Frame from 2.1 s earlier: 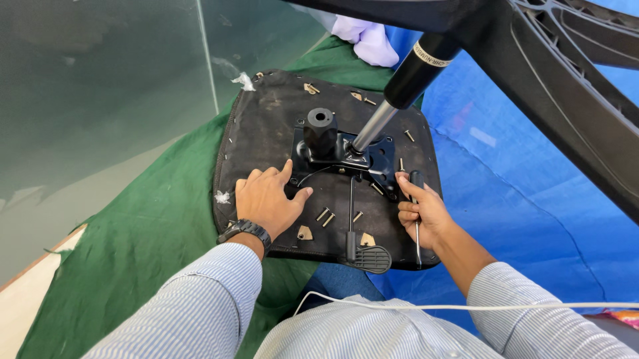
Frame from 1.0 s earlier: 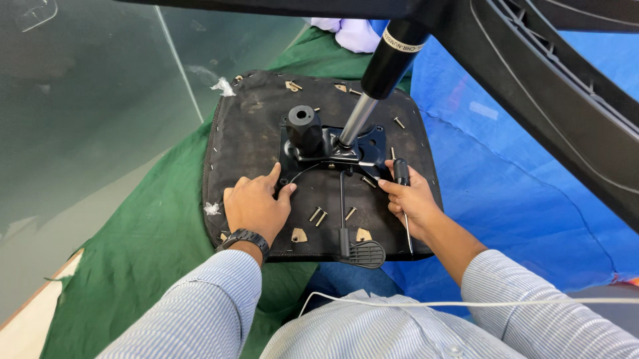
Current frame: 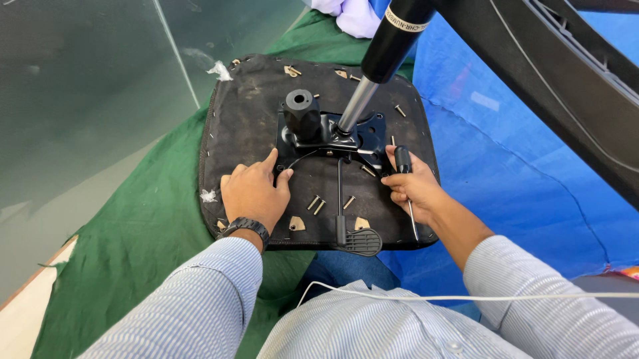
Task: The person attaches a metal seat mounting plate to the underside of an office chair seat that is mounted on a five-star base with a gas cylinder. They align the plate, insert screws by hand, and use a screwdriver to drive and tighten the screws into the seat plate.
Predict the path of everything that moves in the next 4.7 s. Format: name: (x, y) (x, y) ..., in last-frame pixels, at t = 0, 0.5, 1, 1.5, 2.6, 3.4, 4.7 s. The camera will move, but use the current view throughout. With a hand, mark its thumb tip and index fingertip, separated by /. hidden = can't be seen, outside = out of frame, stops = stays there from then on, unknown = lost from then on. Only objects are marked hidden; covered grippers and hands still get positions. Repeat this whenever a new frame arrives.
right hand: (383, 181)/(384, 148) (381, 181)/(391, 157) (380, 178)/(389, 156) (380, 178)/(386, 158) (383, 177)/(391, 166) (380, 176)/(387, 161) (381, 177)/(389, 155)

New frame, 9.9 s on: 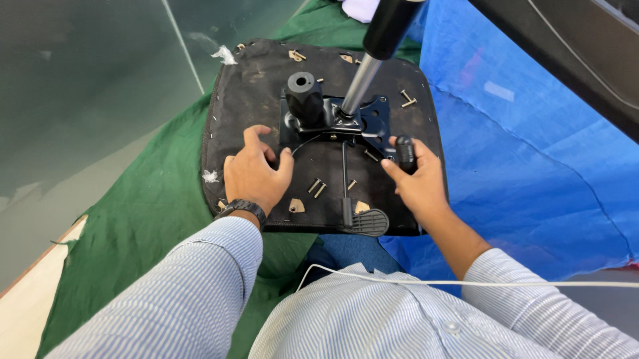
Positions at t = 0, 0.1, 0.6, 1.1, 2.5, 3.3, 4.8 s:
black-handled screwdriver: (407, 168) (399, 172) (389, 185) (392, 189) (249, 155) (276, 146) (276, 146)
left hand: (286, 152)/(267, 133) (281, 150)/(265, 140) (309, 174)/(299, 151) (327, 175)/(308, 164) (269, 154)/(220, 134) (304, 161)/(255, 127) (287, 176)/(268, 131)
right hand: (385, 165)/(391, 145) (376, 168)/(382, 152) (364, 186)/(366, 178) (366, 188)/(368, 181) (346, 111)/(373, 87) (356, 79)/(354, 84) (360, 70)/(355, 74)

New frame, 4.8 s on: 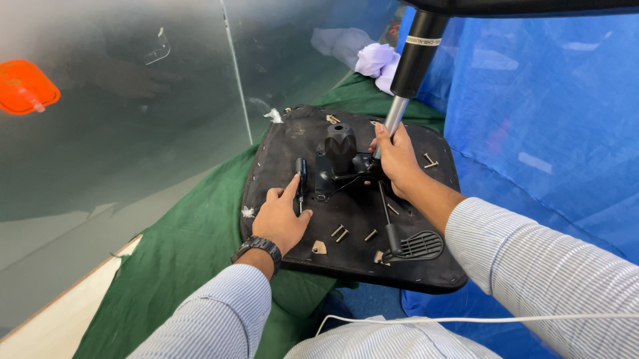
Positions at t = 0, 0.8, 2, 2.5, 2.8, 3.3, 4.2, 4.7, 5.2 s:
black metal mounting plate with gas cylinder and star base: (364, 170) (365, 167) (357, 164) (357, 167) (358, 168) (356, 166) (350, 161) stops
left hand: (309, 214)/(296, 174) (310, 217)/(319, 203) (317, 215)/(317, 207) (382, 239)/(390, 198) (386, 235)/(386, 201) (354, 239)/(355, 216) (308, 196)/(296, 166) (315, 196)/(302, 175) (313, 197)/(299, 175)
right hand: (378, 125)/(373, 129) (376, 127)/(373, 127) (373, 127)/(372, 130) (372, 129)/(370, 132) (371, 130)/(369, 136) (369, 134)/(370, 137) (362, 159)/(367, 135) stops

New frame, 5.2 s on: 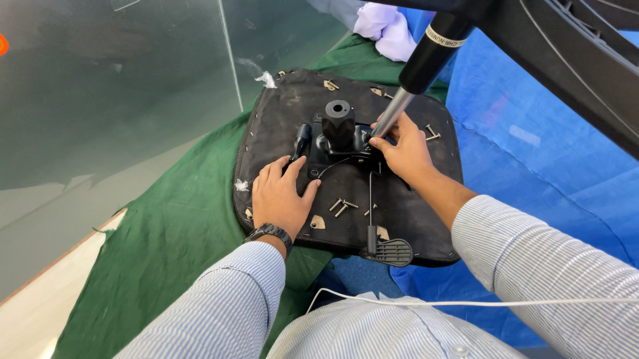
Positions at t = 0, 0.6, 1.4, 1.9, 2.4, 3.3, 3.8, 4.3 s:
black-handled screwdriver: (299, 155) (299, 155) (299, 155) (299, 155) (299, 155) (297, 154) (288, 159) (378, 178)
silver screw: (369, 209) (369, 209) (369, 209) (369, 209) (369, 209) (384, 203) (381, 177) (362, 157)
left hand: (316, 183)/(302, 159) (310, 177)/(301, 160) (305, 176)/(302, 166) (306, 176)/(303, 166) (305, 176)/(303, 168) (286, 173)/(291, 164) (284, 174)/(275, 157) (362, 193)/(354, 159)
right hand: (372, 142)/(379, 120) (370, 141)/(378, 121) (424, 171)/(419, 160) (416, 185)/(410, 165) (415, 188)/(412, 172) (388, 194)/(384, 195) (391, 175)/(376, 172) (379, 135)/(359, 155)

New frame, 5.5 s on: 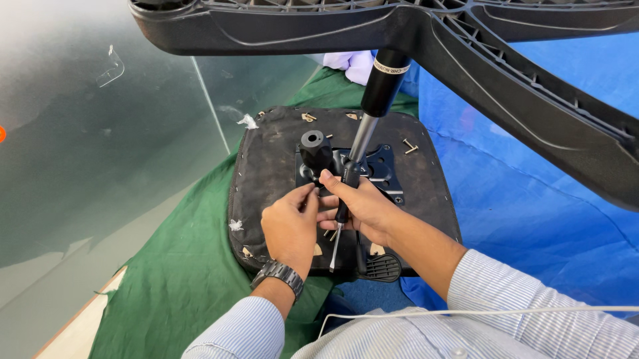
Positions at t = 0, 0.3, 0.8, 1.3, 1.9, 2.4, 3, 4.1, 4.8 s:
black-handled screwdriver: (344, 207) (353, 208) (358, 191) (355, 172) (323, 168) (317, 175) (315, 175) (314, 177) (311, 179)
silver screw: (316, 190) (300, 194) (296, 200) hidden hidden hidden hidden hidden hidden
left hand: (313, 190)/(310, 184) (296, 189)/(295, 187) (289, 194)/(286, 187) (299, 197)/(296, 189) (297, 201)/(300, 191) stops
right hand: (325, 173)/(323, 186) (325, 176)/(323, 186) (376, 144)/(361, 151) (371, 134)/(359, 135) (319, 163)/(318, 139) (316, 176)/(313, 149) (323, 174)/(312, 148) (322, 176)/(311, 154) (317, 178)/(308, 146)

